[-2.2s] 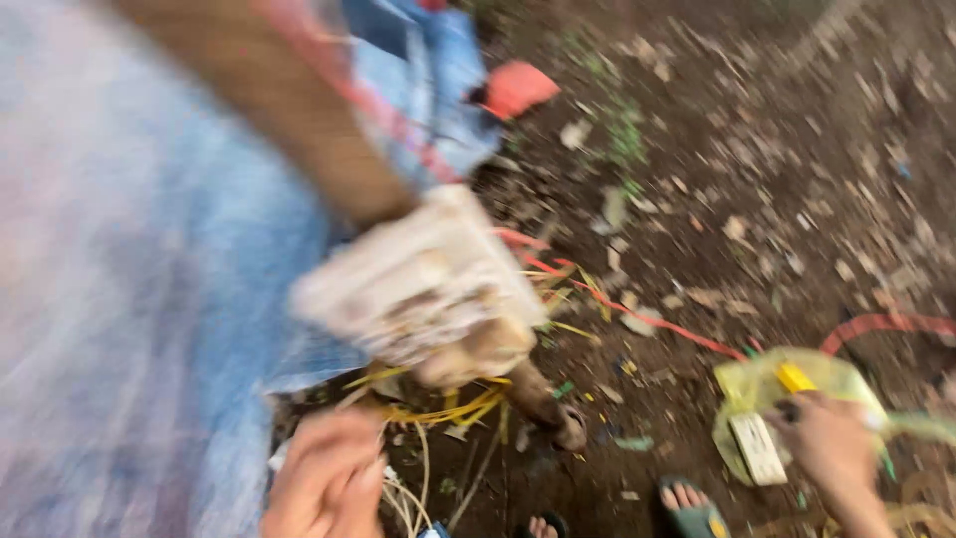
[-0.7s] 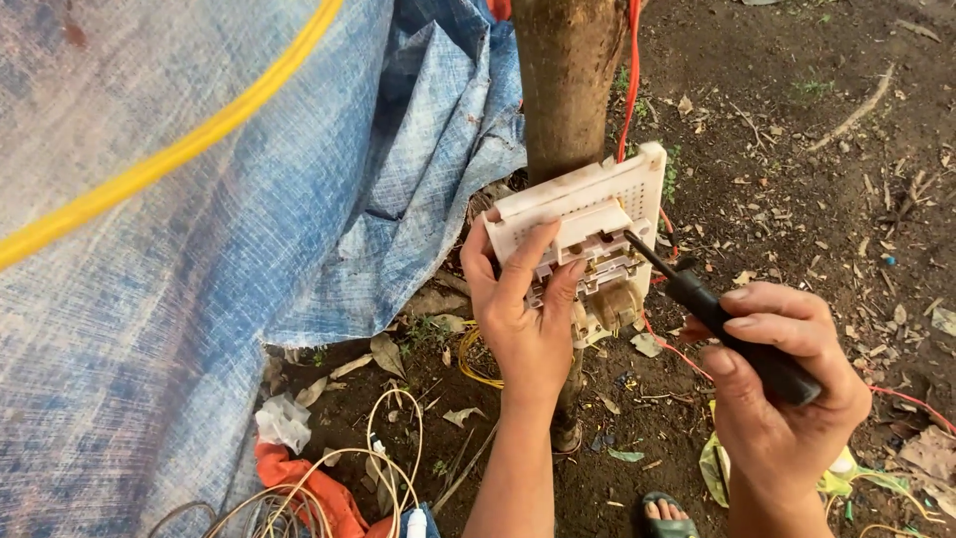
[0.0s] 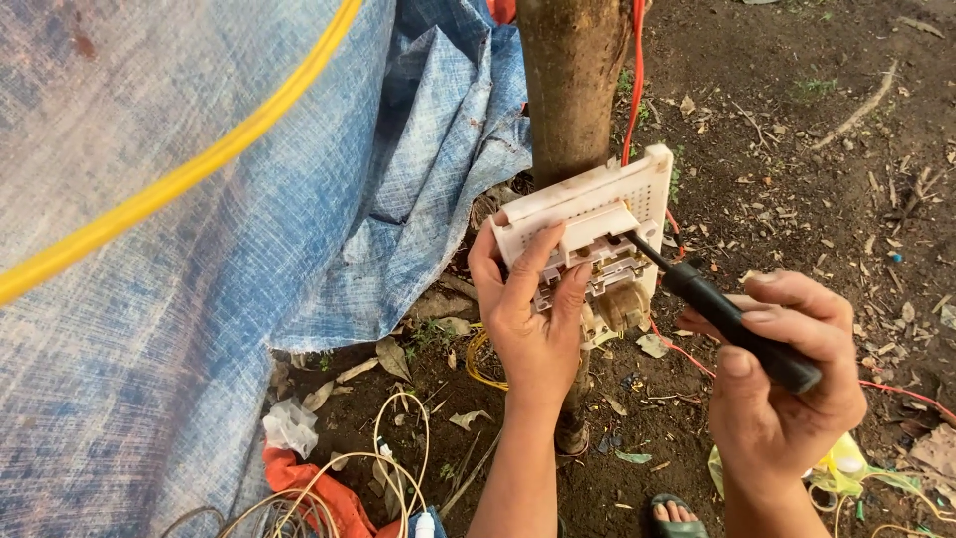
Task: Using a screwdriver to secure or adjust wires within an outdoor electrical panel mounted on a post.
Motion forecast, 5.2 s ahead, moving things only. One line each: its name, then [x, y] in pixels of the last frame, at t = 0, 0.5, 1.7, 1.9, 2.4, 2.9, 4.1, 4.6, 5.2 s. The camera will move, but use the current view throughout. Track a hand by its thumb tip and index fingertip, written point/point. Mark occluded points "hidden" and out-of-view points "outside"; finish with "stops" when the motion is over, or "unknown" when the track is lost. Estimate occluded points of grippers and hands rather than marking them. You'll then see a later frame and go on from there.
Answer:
black-handled screwdriver: [721, 311] [713, 302] [721, 293] [720, 293] [722, 293] [714, 291] [739, 285] [712, 288] [701, 300]
right hand: [731, 349]/[757, 320] [709, 341]/[736, 315] [739, 335]/[775, 318] [755, 347]/[765, 310] [752, 347]/[808, 350] [742, 362]/[776, 351] [789, 337]/[847, 322] [763, 339]/[815, 336] [752, 353]/[805, 352]

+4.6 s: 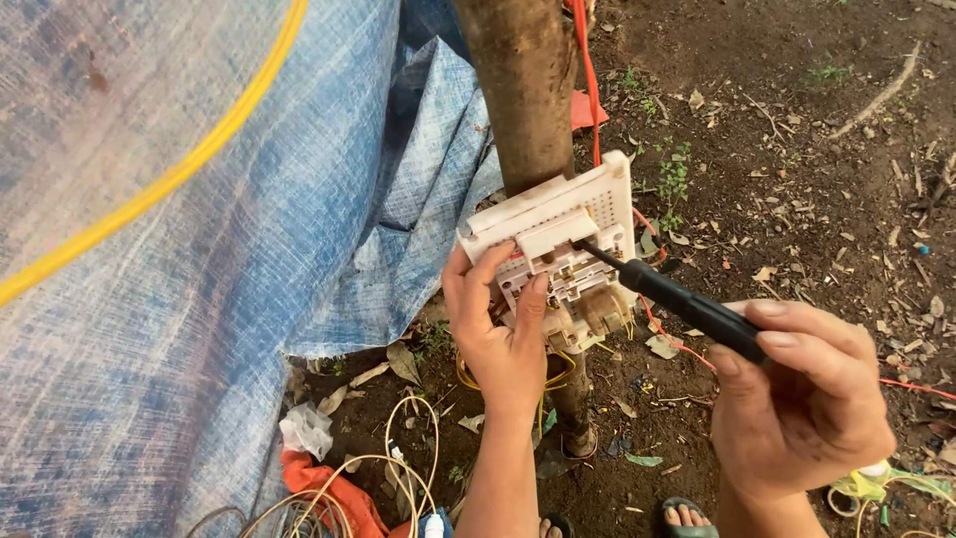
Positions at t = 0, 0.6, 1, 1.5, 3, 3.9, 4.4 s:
black-handled screwdriver: [674, 297] [663, 309] [656, 310] [642, 309] [636, 308] [639, 306] [613, 310]
left hand: [548, 277]/[513, 247] [551, 279]/[517, 250] [552, 279]/[518, 250] [554, 279]/[518, 247] [560, 288]/[521, 248] [566, 288]/[522, 248] [568, 289]/[519, 235]
right hand: [724, 347]/[772, 344] [712, 361]/[760, 361] [691, 357]/[740, 364] [673, 361]/[718, 363] [638, 330]/[663, 310] [641, 334]/[677, 313] [611, 344]/[624, 323]

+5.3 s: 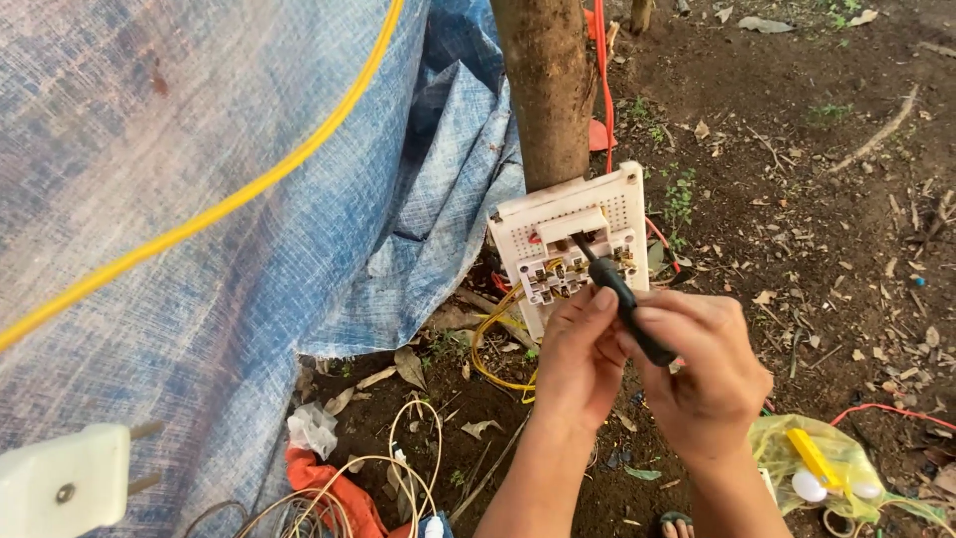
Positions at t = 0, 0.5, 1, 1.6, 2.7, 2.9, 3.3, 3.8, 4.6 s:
black-handled screwdriver: [621, 297] [600, 299] [609, 302] [614, 305] [605, 301] [605, 300] [606, 300] [606, 302] [589, 304]
left hand: [613, 300]/[622, 298] [592, 304]/[612, 292] [605, 314]/[616, 278] [605, 315]/[615, 263] [595, 308]/[596, 284] [590, 302]/[595, 275] stops
right hand: [626, 340]/[649, 314] [613, 361]/[620, 339] [618, 358]/[655, 352] [620, 361]/[643, 350] [610, 367]/[621, 355] [617, 376]/[610, 358] [604, 380]/[618, 353] [613, 379]/[621, 363] [593, 397]/[596, 388]

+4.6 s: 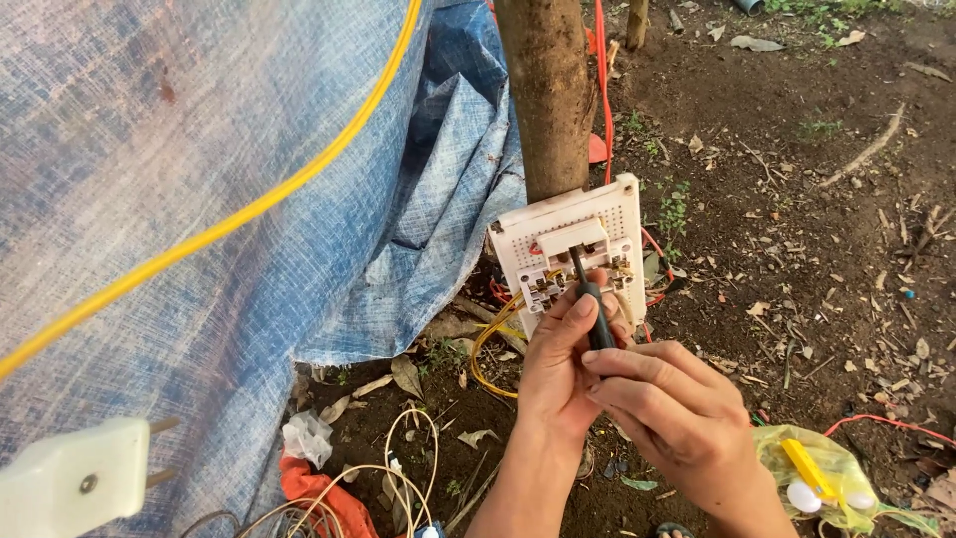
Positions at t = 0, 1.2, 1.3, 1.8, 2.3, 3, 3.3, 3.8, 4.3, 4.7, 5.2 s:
left hand: [595, 309]/[601, 276] [597, 311]/[597, 291] [598, 309]/[598, 290] [589, 299]/[592, 281] [590, 303]/[605, 275] [582, 306]/[592, 281] [588, 309]/[597, 291] [587, 307]/[597, 289] [584, 307]/[601, 300] [584, 304]/[608, 283] [585, 306]/[594, 287]
right hand: [596, 400]/[599, 391] [603, 405]/[605, 388] [601, 403]/[608, 388] [613, 386]/[640, 370] [612, 389]/[617, 377] [604, 399]/[599, 392] [600, 394]/[627, 386] [601, 393]/[616, 383] [608, 402]/[594, 383] [598, 393]/[605, 369] [615, 390]/[607, 384]

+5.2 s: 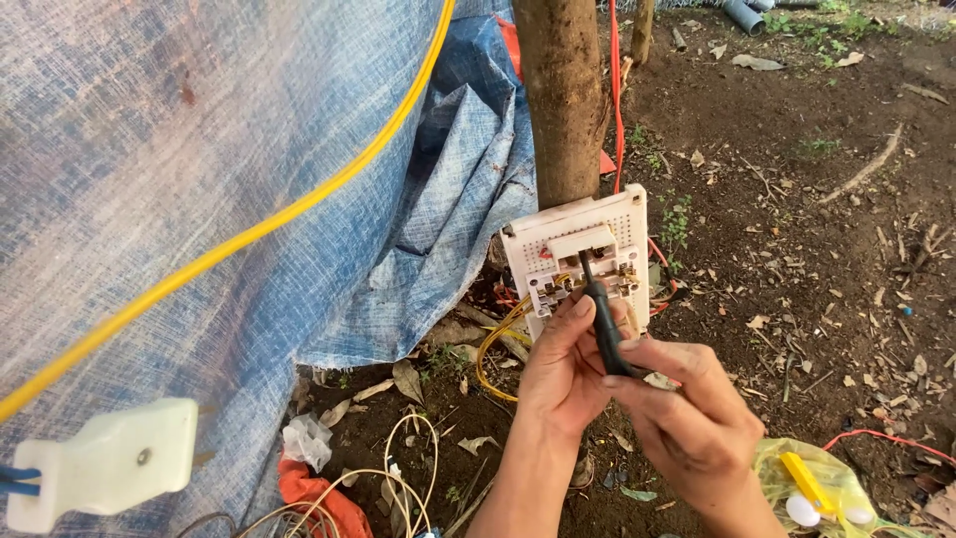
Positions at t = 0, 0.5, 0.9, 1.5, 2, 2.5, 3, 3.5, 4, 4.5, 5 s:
black-handled screwdriver: [602, 315] [607, 312] [615, 312] [620, 310] [635, 313] [664, 312] [684, 304] [668, 299] [669, 308] [644, 303] [630, 308]
left hand: [590, 309]/[597, 290] [592, 310]/[601, 285] [598, 310]/[612, 279] [604, 309]/[612, 284] [616, 312]/[621, 280] [582, 284]/[547, 246] [569, 275]/[559, 238] [587, 266]/[573, 237] [583, 269]/[572, 238] stops
right hand: [619, 391]/[612, 384] [614, 391]/[626, 382] [620, 388]/[633, 376] [628, 377]/[646, 365] [649, 364]/[667, 343] [694, 346]/[725, 330] [714, 340]/[746, 328] [675, 337]/[717, 311] [681, 340]/[708, 325] [647, 333]/[670, 321] [628, 348]/[668, 339]

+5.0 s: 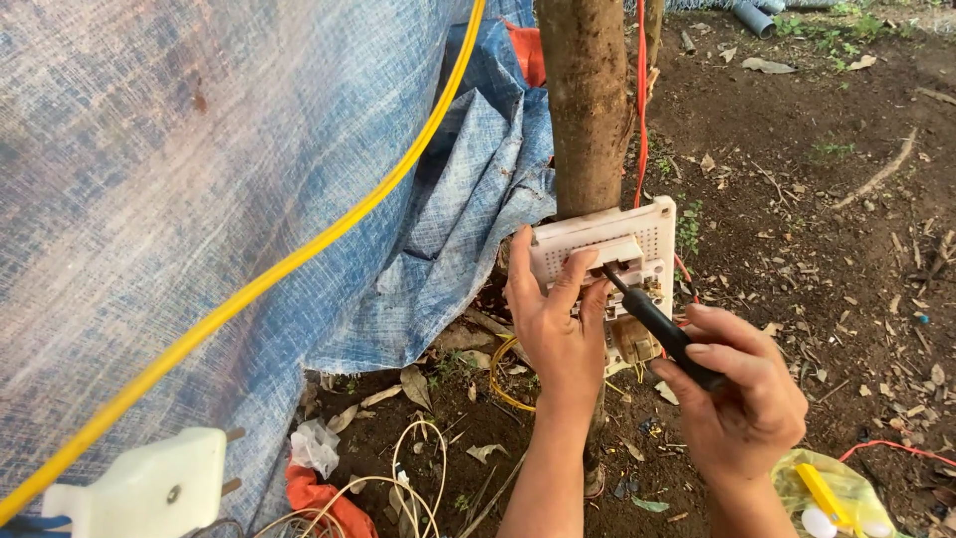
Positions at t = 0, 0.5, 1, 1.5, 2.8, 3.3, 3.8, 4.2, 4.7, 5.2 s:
black-handled screwdriver: [659, 323] [664, 320] [664, 317] [667, 320] [671, 319] [679, 317] [682, 311] [680, 314] [686, 315] [678, 315]
left hand: [602, 279]/[595, 251] [602, 280]/[596, 254] [606, 280]/[597, 253] [603, 284]/[595, 253] [618, 296]/[585, 247] stops
right hand: [656, 364]/[700, 357] [669, 356]/[703, 351] [678, 358]/[694, 334] [681, 372]/[698, 347] [693, 376]/[746, 355] [702, 378]/[739, 358] [711, 360]/[734, 332] [695, 360]/[716, 348] [705, 362]/[727, 349] [688, 359]/[706, 345]

